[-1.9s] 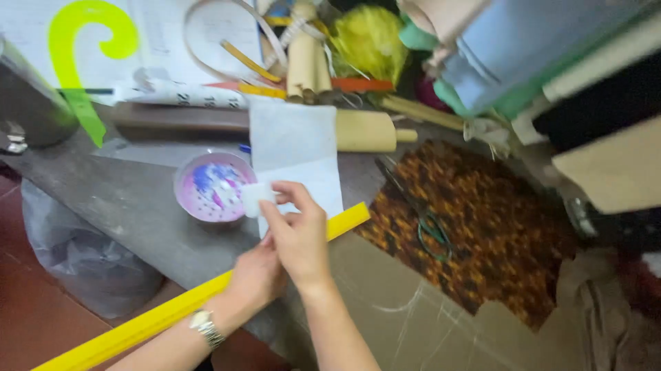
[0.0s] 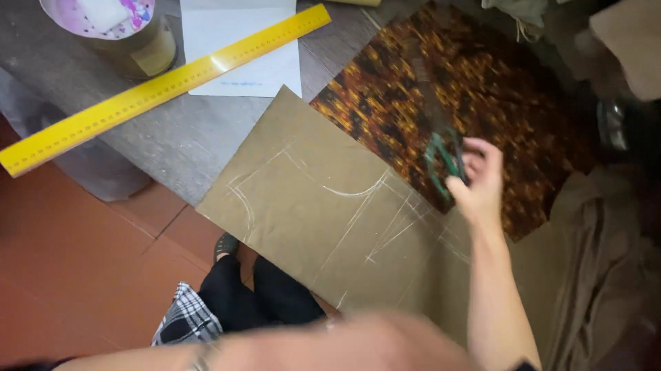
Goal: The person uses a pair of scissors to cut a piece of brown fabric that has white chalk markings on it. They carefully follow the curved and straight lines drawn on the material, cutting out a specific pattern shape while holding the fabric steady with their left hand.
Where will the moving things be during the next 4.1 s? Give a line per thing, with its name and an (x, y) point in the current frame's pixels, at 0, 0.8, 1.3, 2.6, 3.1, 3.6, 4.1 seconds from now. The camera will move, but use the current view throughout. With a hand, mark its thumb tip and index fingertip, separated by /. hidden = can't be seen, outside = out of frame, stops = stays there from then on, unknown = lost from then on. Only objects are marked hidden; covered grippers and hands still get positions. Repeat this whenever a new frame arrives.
green-handled scissors: (438, 129) (282, 357) (248, 366) (212, 341) (204, 334) (201, 331) (198, 331)
right hand: (450, 178)/(469, 141) (272, 361)/outside outside (207, 348)/(190, 350) (189, 349)/(182, 341) (184, 337)/(164, 354) (177, 328)/(160, 347)

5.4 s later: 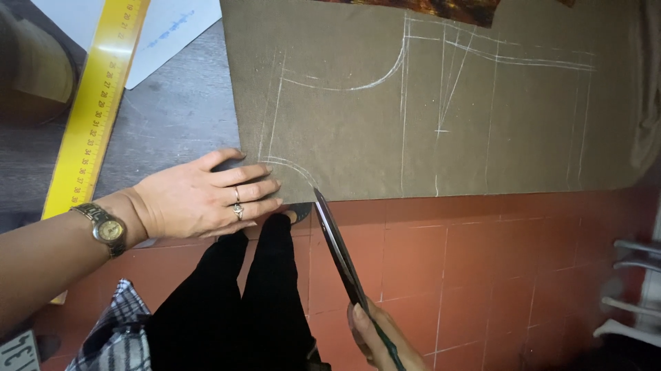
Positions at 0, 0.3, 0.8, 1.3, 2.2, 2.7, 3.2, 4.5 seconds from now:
green-handled scissors: (357, 293) (360, 284) (365, 280) (369, 279) (378, 258) (382, 254) (384, 230) (383, 196)
left hand: (250, 224)/(280, 201) (250, 227)/(278, 202) (248, 226)/(275, 202) (247, 227)/(274, 203) (240, 232)/(272, 207) (239, 231)/(269, 209) (236, 230)/(268, 210) (234, 222)/(267, 211)
right hand: (347, 300)/(348, 319) (354, 295)/(354, 315) (358, 291)/(365, 312) (358, 288)/(374, 311) (373, 268)/(387, 291) (382, 265)/(390, 289) (381, 247)/(397, 265) (389, 210)/(410, 217)

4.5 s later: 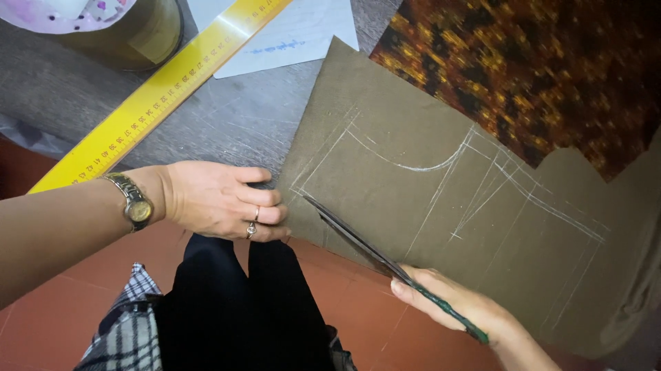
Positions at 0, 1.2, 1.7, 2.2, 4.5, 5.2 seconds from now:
green-handled scissors: (393, 268) (388, 255) (387, 250) (383, 244) outside outside
left hand: (253, 228)/(287, 232) (253, 225)/(287, 233) (253, 226)/(287, 232) (253, 224)/(289, 231) (407, 222)/(412, 197) (559, 310)/(583, 294)
right hand: (393, 284)/(408, 299) (387, 272)/(405, 284) (387, 269)/(413, 275) (383, 262)/(408, 269) outside outside

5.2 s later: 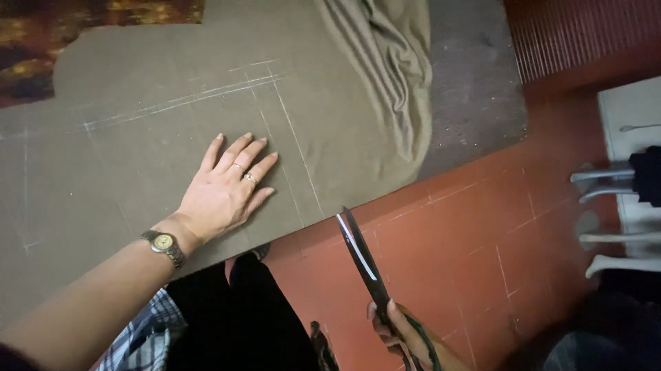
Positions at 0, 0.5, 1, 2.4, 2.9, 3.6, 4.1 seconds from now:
green-handled scissors: (380, 294) (351, 272) (352, 268) (340, 238) (327, 216) (329, 213) (319, 191)
left hand: (272, 191)/(274, 155) (277, 227)/(282, 162) (280, 226)/(284, 162) (279, 222)/(281, 155) (278, 224)/(274, 152) (277, 201)/(264, 128) (260, 158)/(239, 86)
right hand: (390, 301)/(367, 319) (350, 285)/(344, 301) (367, 290)/(349, 281) (330, 246)/(337, 268) (325, 216)/(328, 249) (329, 213)/(332, 247) (312, 189)/(319, 219)

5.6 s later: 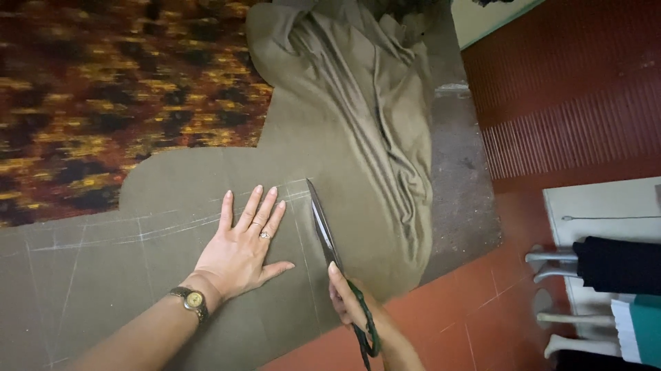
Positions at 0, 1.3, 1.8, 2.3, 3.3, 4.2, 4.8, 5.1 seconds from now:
green-handled scissors: (336, 266) hidden hidden (365, 194) (377, 163) (374, 160) (361, 166) (358, 170)
left hand: (293, 268)/(284, 203) (300, 256)/(283, 210) (316, 253)/(314, 226) (321, 249)/(324, 226) (328, 244)/(319, 214) stops

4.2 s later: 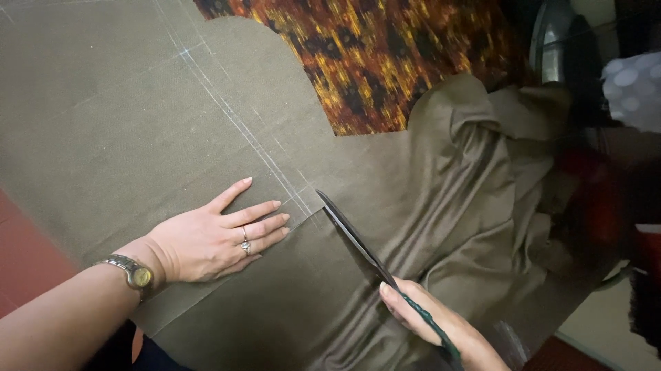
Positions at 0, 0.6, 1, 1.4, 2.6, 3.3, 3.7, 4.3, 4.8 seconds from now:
green-handled scissors: (384, 275) (370, 261) (364, 258) (349, 236) (328, 207) (323, 197) (318, 194) (288, 167) (286, 170)
left hand: (256, 262)/(288, 233) (254, 264)/(284, 236) (253, 266)/(283, 237) (254, 266)/(282, 237) (255, 265)/(284, 238) (242, 250)/(263, 209) (183, 154)/(195, 76) (180, 152)/(189, 75) (179, 150)/(181, 65)
right hand: (383, 289)/(400, 310) (368, 273)/(380, 294) (361, 281)/(360, 282) (343, 251)/(359, 275) (323, 223)/(324, 235) (314, 205)/(330, 234) (311, 204)/(332, 231) (277, 175)/(300, 198) (277, 174)/(295, 207)

